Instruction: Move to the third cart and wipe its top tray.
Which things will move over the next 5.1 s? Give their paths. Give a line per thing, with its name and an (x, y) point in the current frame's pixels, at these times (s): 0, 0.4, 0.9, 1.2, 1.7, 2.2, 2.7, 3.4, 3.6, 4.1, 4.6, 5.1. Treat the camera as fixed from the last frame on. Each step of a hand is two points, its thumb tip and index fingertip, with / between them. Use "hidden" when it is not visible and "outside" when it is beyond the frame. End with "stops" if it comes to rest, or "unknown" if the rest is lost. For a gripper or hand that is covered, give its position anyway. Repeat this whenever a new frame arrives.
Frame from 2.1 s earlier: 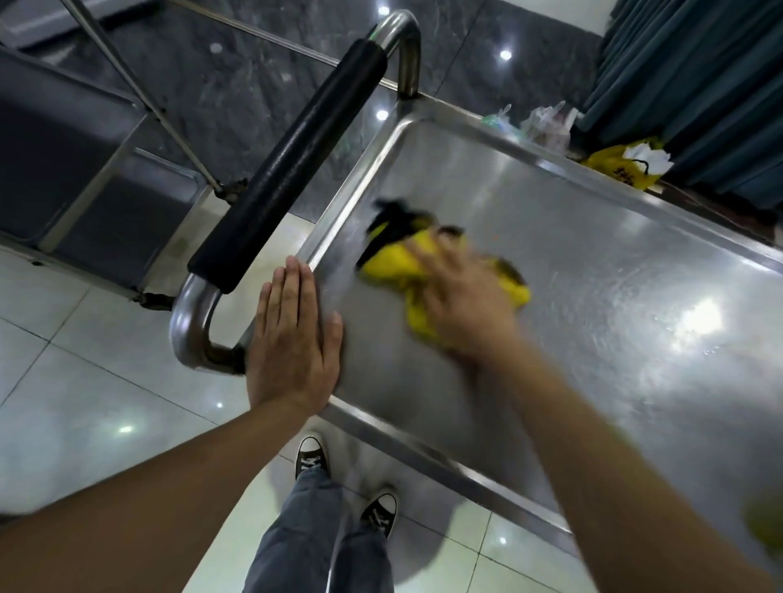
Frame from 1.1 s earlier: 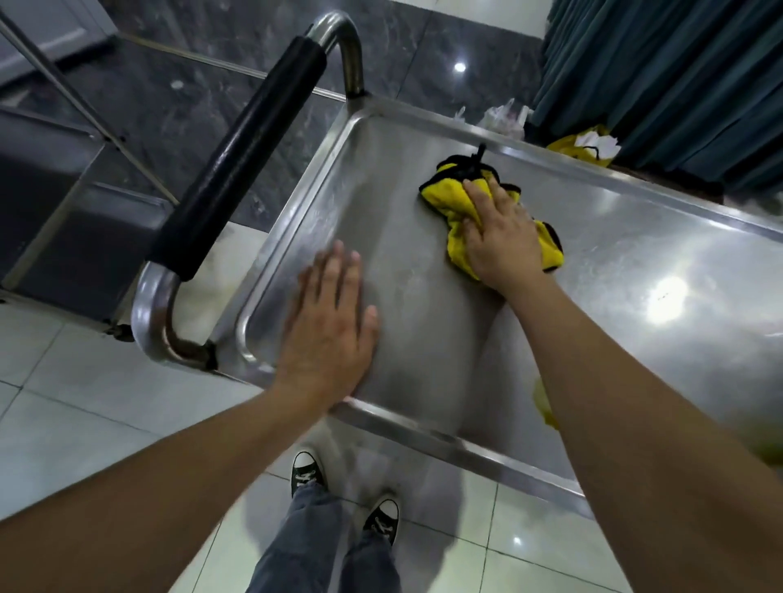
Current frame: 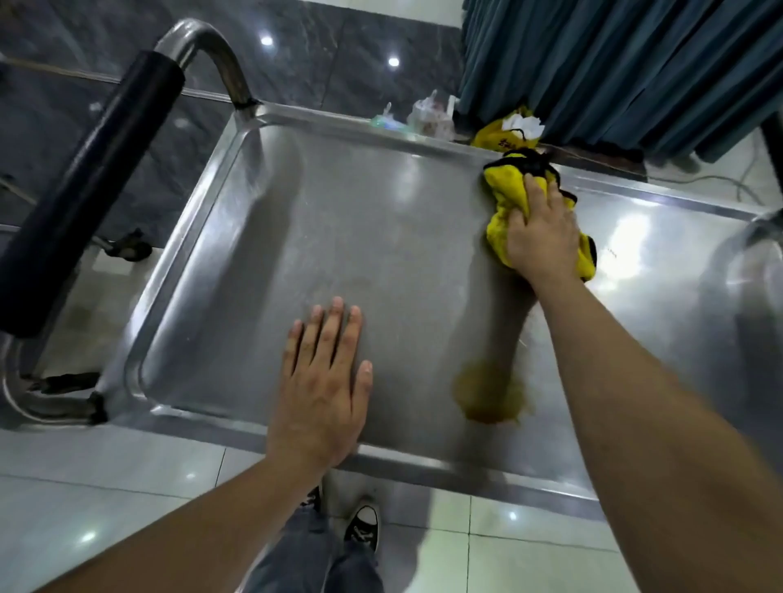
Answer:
yellow cleaning cloth with black trim: (526, 210) (429, 295) (587, 405) (433, 360) (654, 440) outside (587, 370) outside (632, 328) (707, 305) (777, 296) (547, 203)
left hand: (360, 361)/(347, 310) (356, 363)/(347, 314) (364, 366)/(353, 313) (358, 366)/(350, 313) (448, 404)/(423, 351) (529, 452)/(515, 388) (511, 452)/(507, 386) (522, 459)/(512, 385) (517, 461)/(510, 384) (513, 459)/(502, 383) (559, 416)/(547, 353) (553, 415)/(551, 349)
right hand: (512, 210)/(529, 179) (416, 304)/(425, 262) (559, 401)/(597, 372) (406, 379)/(425, 331) (627, 450)/(660, 407) outside (580, 393)/(598, 344) (781, 400)/outside (607, 338)/(632, 296) (697, 307)/(722, 274) (763, 292)/outside (526, 218)/(534, 181)

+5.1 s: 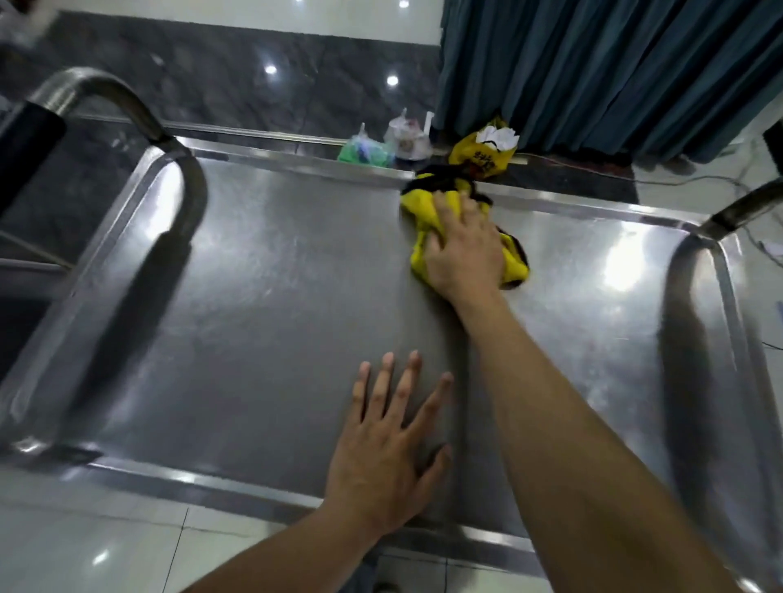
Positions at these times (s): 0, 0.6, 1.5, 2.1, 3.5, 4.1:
yellow cleaning cloth with black trim: (450, 221) (367, 252) (376, 392) (467, 221) (523, 244) (507, 493)
left hand: (444, 446)/(440, 376) (444, 444)/(440, 374) (309, 427)/(286, 372) (335, 435)/(329, 380) (404, 431)/(381, 380) (402, 437)/(379, 388)
right hand: (427, 238)/(437, 199) (379, 252)/(364, 215) (375, 419)/(357, 371) (461, 229)/(464, 193) (516, 255)/(516, 216) (496, 519)/(488, 460)

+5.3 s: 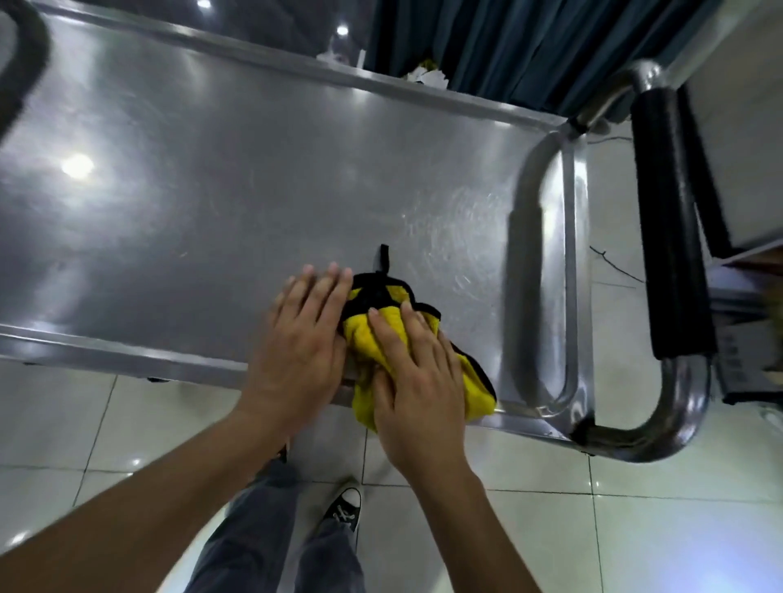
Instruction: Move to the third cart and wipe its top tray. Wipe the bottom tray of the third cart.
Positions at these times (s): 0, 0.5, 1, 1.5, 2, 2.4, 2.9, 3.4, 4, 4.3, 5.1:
yellow cleaning cloth with black trim: (398, 342) (525, 156) (525, 298) (467, 344) (458, 344) (205, 302) outside (86, 446) (114, 363) (98, 312) (107, 288)
left hand: (334, 320)/(328, 273) (363, 322)/(350, 273) (361, 317)/(350, 269) (352, 323)/(342, 275) (55, 364)/(30, 309) (2, 388)/outside outside (33, 485)/(48, 447) (84, 401)/(86, 375) (80, 366)/(81, 345) (59, 361)/(64, 351)
right hand: (378, 362)/(377, 310) (515, 159)/(526, 131) (511, 307)/(525, 261) (444, 353)/(467, 305) (441, 353)/(466, 309) (184, 314)/(200, 260) outside (93, 464)/(87, 422) (116, 368)/(115, 337) (86, 312)/(96, 283) (97, 290)/(93, 263)

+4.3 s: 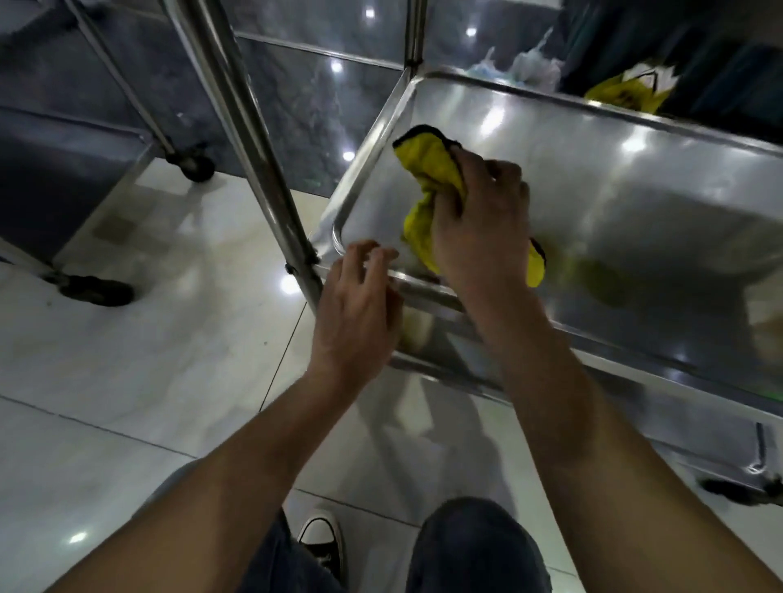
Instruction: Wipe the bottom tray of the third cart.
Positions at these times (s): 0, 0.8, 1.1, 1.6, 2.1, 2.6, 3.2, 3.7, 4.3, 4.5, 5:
yellow cleaning cloth with black trim: (443, 198) (398, 198) (374, 216) (454, 206) (480, 227) (556, 244) (625, 272) (692, 320) outside (770, 324) outside
left hand: (380, 287)/(384, 257) (350, 275)/(359, 262) (348, 275)/(355, 237) (362, 272)/(369, 257) (448, 281)/(443, 251) (462, 285)/(447, 246) (466, 289)/(450, 249) (545, 296)/(513, 293) (676, 336)/(675, 294) (672, 337)/(670, 291) (671, 339)/(666, 293)
right hand: (441, 188)/(453, 151) (395, 193)/(392, 158) (373, 212)/(372, 173) (448, 209)/(453, 173) (471, 227)/(483, 190) (551, 250)/(560, 212) (631, 274)/(643, 238) (702, 327)/(714, 286) outside (772, 329)/outside outside

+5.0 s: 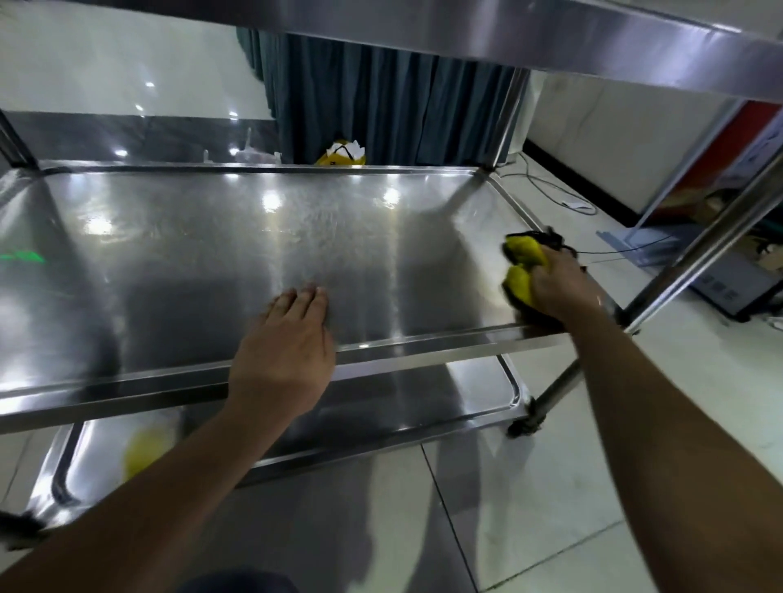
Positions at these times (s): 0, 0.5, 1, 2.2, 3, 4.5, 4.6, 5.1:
yellow cleaning cloth with black trim: (533, 271) (367, 265) (481, 263) (322, 267) outside (112, 323) (193, 309) (330, 298)
left hand: (326, 324)/(318, 288) (325, 323)/(317, 283) (322, 319)/(313, 281) (141, 327)/(145, 300) outside outside outside (212, 357)/(187, 317)
right hand: (527, 268)/(527, 251) (368, 261)/(371, 233) (465, 267)/(470, 245) (311, 262)/(313, 233) outside (110, 323)/(112, 278) (196, 308)/(200, 268) (336, 294)/(336, 259)

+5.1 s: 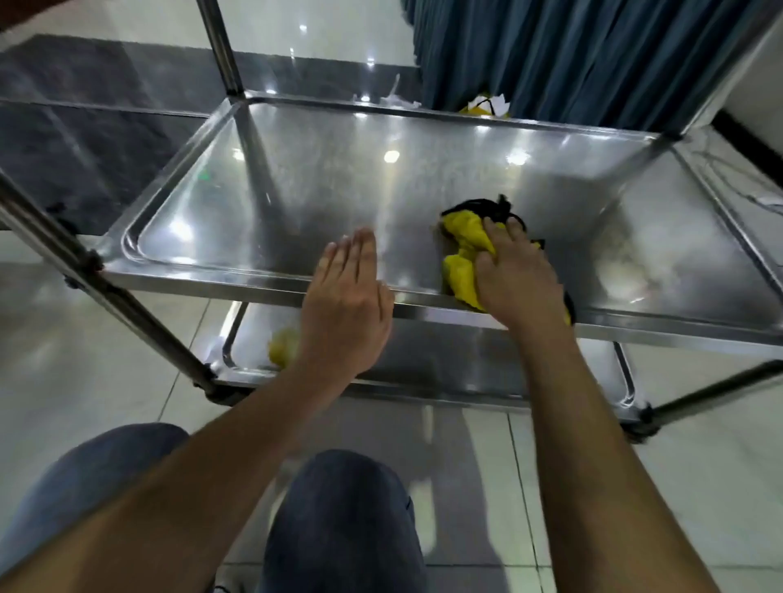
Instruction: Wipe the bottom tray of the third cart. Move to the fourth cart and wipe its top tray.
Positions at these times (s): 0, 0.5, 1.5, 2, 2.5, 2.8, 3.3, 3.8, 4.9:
yellow cleaning cloth with black trim: (478, 252) (506, 254) (649, 253) (685, 298) hidden hidden hidden hidden outside
left hand: (377, 282)/(359, 243) (464, 313)/(444, 268) (571, 302)/(568, 262) (603, 296)/(589, 282) unknown
right hand: (488, 249)/(492, 215) (537, 261)/(538, 229) (636, 248)/(648, 224) (704, 279)/(708, 277) unknown

